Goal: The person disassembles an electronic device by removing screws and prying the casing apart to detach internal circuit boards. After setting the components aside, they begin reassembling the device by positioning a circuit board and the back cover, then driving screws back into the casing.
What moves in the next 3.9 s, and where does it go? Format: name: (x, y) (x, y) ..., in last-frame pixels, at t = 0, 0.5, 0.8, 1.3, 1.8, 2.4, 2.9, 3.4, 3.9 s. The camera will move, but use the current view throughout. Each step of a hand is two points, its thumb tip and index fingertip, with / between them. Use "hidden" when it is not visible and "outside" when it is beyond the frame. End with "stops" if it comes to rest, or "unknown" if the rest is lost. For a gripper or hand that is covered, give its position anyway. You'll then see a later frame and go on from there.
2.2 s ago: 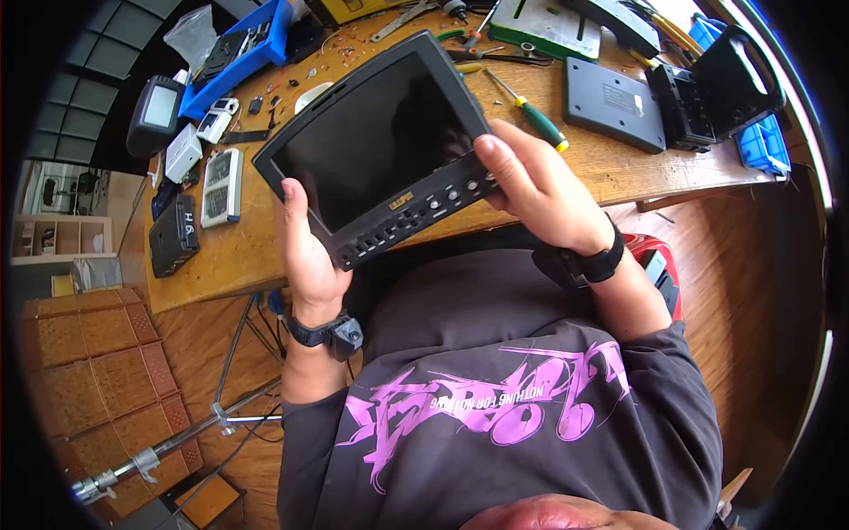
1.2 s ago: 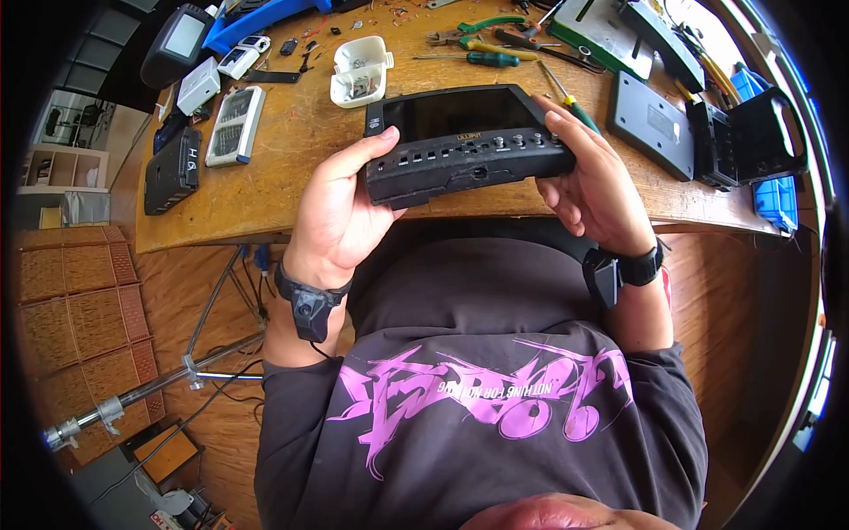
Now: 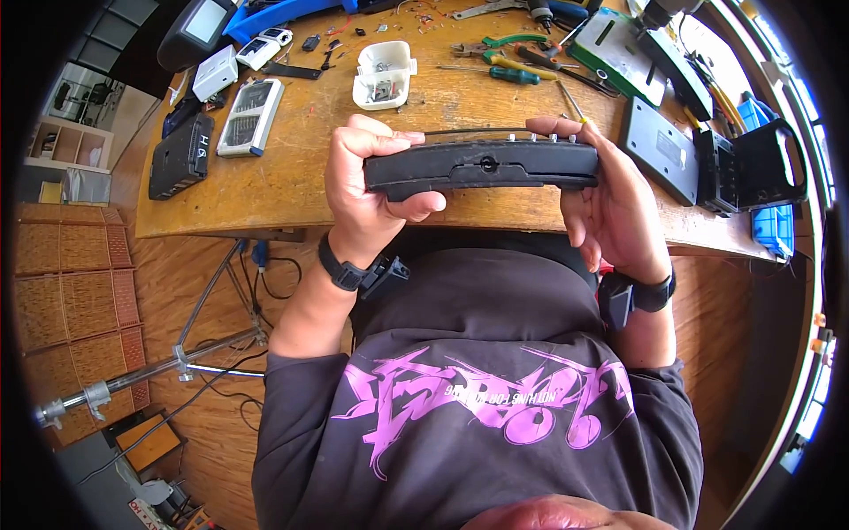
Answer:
black portable monitor: (483, 162) (487, 154) (486, 152) (487, 164) (495, 181) (497, 178) (501, 170) (486, 163) (487, 162)
left hand: (452, 214)/(387, 143) (451, 198)/(394, 129) (449, 191)/(394, 125) (454, 211)/(398, 133) (481, 215)/(481, 158) (485, 205)/(484, 148) (472, 112)/(460, 94) (461, 100)/(453, 108) (463, 106)/(452, 108)
right hand: (597, 123)/(539, 123) (549, 188)/(567, 100) (544, 178)/(555, 122) (544, 190)/(556, 140) (544, 209)/(551, 153) (538, 199)/(542, 144) (587, 135)/(581, 94) (554, 141)/(553, 130) (546, 144)/(561, 128)

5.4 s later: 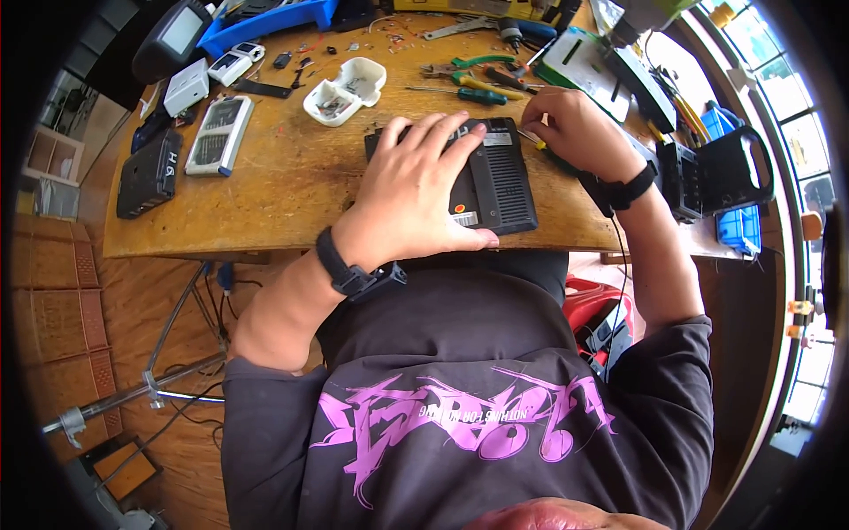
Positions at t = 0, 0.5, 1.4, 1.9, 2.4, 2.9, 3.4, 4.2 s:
green and yellow screwdriver: (554, 155) (549, 160) (533, 188) stops
right hand: (534, 125)/(531, 120) (527, 130)/(527, 124) (391, 70)/(395, 63) (353, 72)/(352, 71) (351, 79)/(355, 73) (348, 82)/(348, 76) (360, 75)/(355, 71) (366, 75)/(361, 73)

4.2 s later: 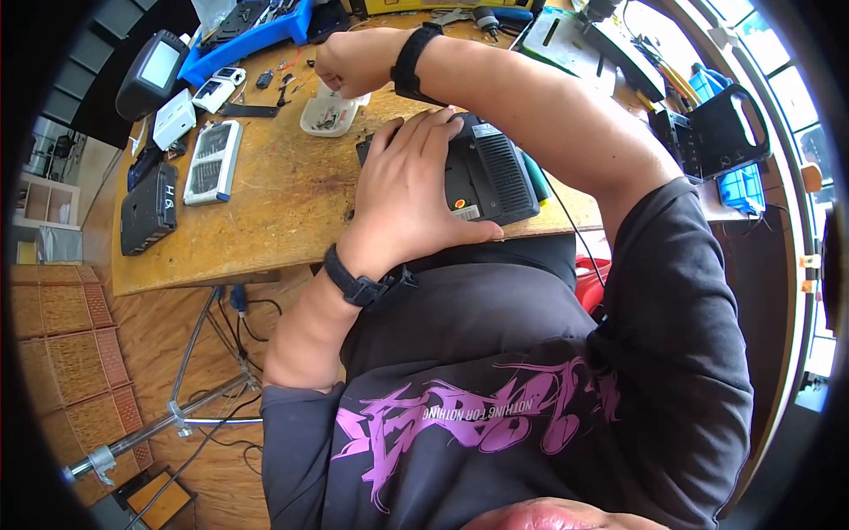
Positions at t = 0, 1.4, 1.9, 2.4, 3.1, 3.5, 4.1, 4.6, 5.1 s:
green and yellow screwdriver: (533, 174) (533, 174) (533, 174) (533, 174) (528, 176) (533, 168) (537, 91) (531, 102) (521, 103)
small screw: (332, 93) (440, 123) (433, 120) (446, 126) (465, 135) (468, 143) stops
left hand: (486, 224)/(460, 120) (478, 221)/(458, 125) (483, 222)/(438, 106) (483, 224)/(446, 111) (485, 224)/(461, 129) (485, 226)/(461, 134) (492, 232)/(467, 140) stops
right hand: (349, 83)/(344, 82) (479, 129)/(451, 119) (478, 131)/(439, 109) (486, 145)/(479, 107) (546, 201)/(535, 172) (559, 207)/(552, 176) (580, 85)/(582, 60) (569, 87)/(570, 62) (551, 88)/(557, 61)

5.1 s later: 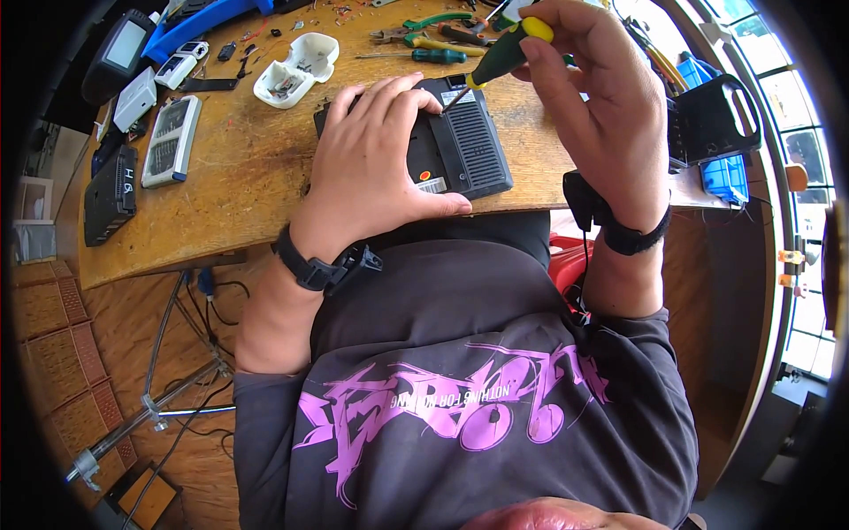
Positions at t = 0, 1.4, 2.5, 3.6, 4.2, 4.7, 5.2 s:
black portable monitor: (415, 143) (429, 138) (432, 139) (433, 144) (434, 145) (431, 142) (428, 140)
green and yellow screwdriver: (496, 62) (495, 47) (510, 60) (505, 54) (510, 55) (493, 51) (491, 40)
right hand: (532, 47)/(541, 19) (499, 26)/outside (484, 17)/(511, 2) outside/(456, 12) outside/(442, 2) outside/(429, 18) outside

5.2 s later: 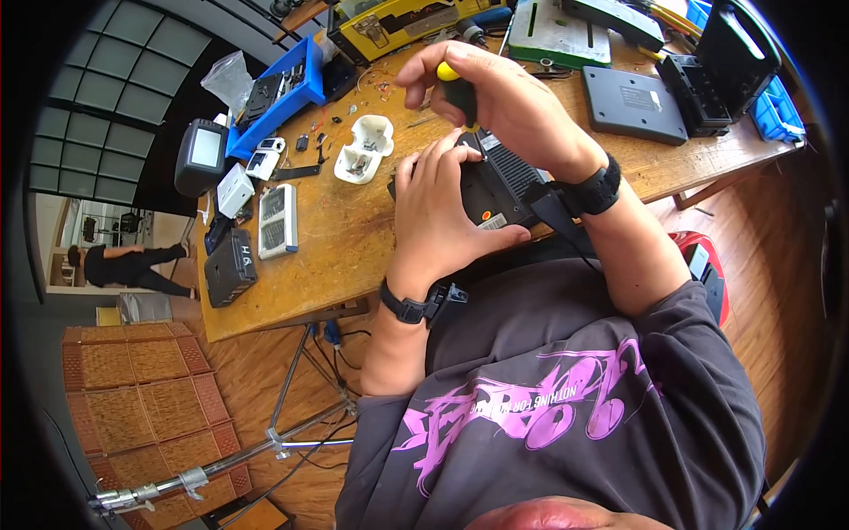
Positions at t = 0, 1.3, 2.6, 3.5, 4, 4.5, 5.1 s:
black portable monitor: (475, 187) (474, 189) (465, 193) (465, 195) stops
green and yellow screwdriver: (463, 105) (464, 114) (453, 123) (448, 133) (441, 136) (447, 127) (442, 135)
right hand: (441, 57)/(410, 84) (430, 68)/(407, 93) (445, 61)/(405, 91) (435, 87)/(405, 110) (426, 98)/(399, 114) (446, 78)/(398, 98) (418, 102)/(406, 106)

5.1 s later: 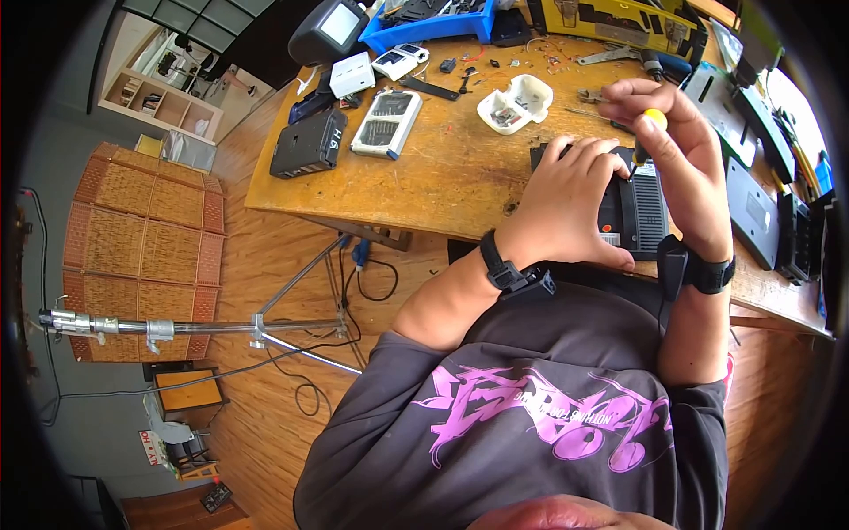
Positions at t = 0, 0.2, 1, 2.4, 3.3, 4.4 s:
green and yellow screwdriver: (645, 144) (652, 138) (667, 150) (667, 149) (660, 150) (690, 166)
left hand: (628, 259)/(624, 173) (628, 259)/(625, 174) (626, 262)/(626, 171) (626, 261)/(630, 172) (628, 259)/(627, 171) (619, 235)/(619, 164)
right hand: (645, 106)/(626, 100) (670, 100)/(635, 99) (679, 100)/(652, 104) (676, 97)/(653, 112) (677, 110)/(647, 130) (716, 127)/(693, 139)

